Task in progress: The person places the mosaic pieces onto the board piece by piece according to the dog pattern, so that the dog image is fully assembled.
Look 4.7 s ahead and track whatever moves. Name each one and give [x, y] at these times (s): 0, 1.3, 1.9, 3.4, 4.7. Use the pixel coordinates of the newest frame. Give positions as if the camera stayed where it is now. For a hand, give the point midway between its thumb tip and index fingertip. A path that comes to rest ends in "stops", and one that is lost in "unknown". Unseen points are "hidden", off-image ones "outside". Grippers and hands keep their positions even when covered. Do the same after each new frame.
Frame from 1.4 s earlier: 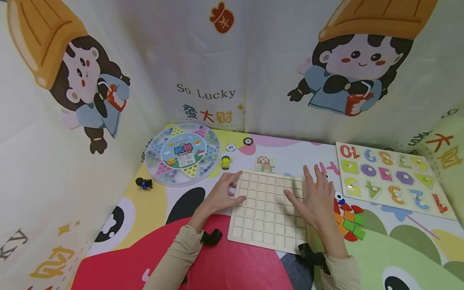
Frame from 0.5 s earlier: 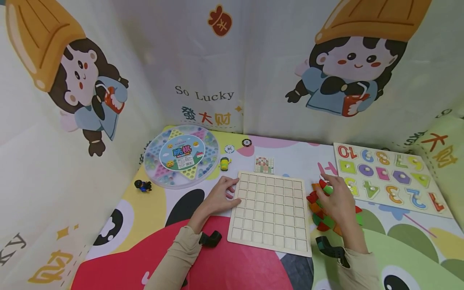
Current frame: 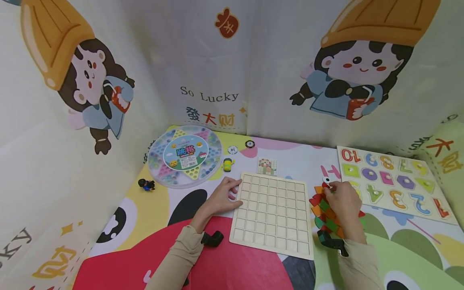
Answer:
red quarter-circle tile: [319, 190] [304, 178] [268, 180] [256, 180] [256, 180]
right hand: [330, 190] [307, 177] [271, 179] [260, 178] [261, 179]

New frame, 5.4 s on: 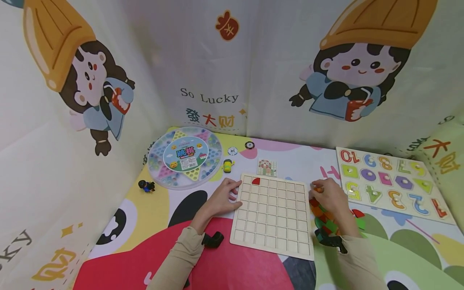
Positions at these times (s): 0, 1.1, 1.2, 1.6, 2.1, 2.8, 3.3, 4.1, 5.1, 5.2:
orange square tile: [319, 190] [323, 191] [322, 190] [292, 178] [264, 180] stops
red quarter-circle tile: [317, 199] [317, 199] [317, 199] [317, 199] [317, 199] [317, 199] [317, 199] [317, 198] [286, 179] [280, 179]
right hand: [313, 190] [324, 194] [322, 191] [297, 176] [268, 179] [265, 182] [282, 180] [320, 202] [289, 181] [284, 181]

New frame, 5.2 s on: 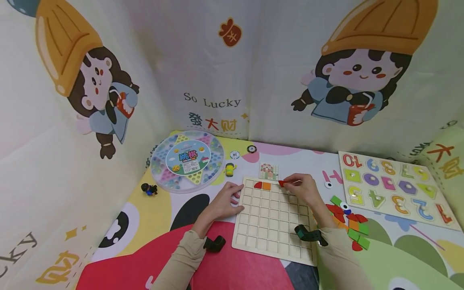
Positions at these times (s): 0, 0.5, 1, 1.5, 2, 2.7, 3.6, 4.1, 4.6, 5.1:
red quarter-circle tile: [282, 183] [274, 187] stops
red quarter-circle tile: [316, 208] [316, 208] [316, 208] [316, 208] [315, 208] [315, 208] [279, 185] [250, 189] stops
right hand: [286, 185] [276, 188] [276, 188] [274, 189] [290, 184] [315, 211] [277, 186] [251, 190] stops

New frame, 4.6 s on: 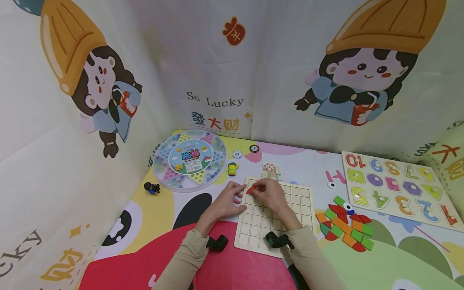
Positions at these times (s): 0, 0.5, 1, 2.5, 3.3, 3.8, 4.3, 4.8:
white eye tile: [331, 185] [331, 185] [331, 185] [281, 182] [259, 192] stops
right hand: [252, 191] [255, 190] [300, 187] [284, 182] [260, 192] [257, 193] [256, 193] [259, 190]

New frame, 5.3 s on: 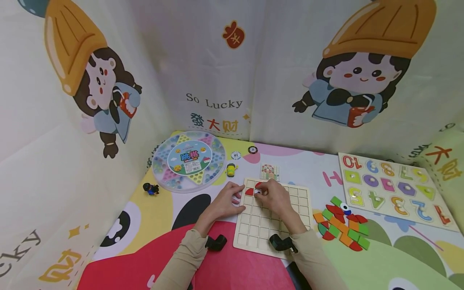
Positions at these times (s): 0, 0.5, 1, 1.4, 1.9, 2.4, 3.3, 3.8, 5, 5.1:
red triangle tile: hidden hidden hidden hidden hidden hidden [330, 229] [302, 200] [266, 194] [266, 194]
right hand: [255, 194] [255, 194] [277, 195] [317, 214] [326, 229] [329, 232] [329, 234] [303, 204] [266, 196] [266, 197]

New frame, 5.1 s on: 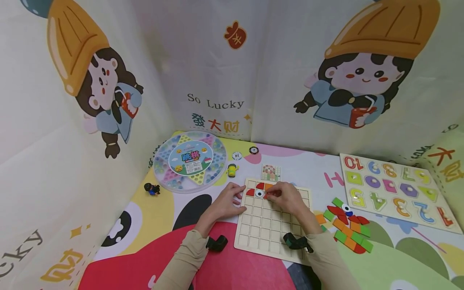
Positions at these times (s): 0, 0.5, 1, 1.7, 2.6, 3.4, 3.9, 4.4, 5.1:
white eye tile: [347, 209] [347, 209] [347, 209] [346, 206] [347, 207] [345, 208] [346, 207] [347, 207] [336, 200]
right hand: [267, 197] [270, 195] [287, 189] [344, 205] [346, 208] [346, 211] [347, 210] [348, 211] [335, 203]

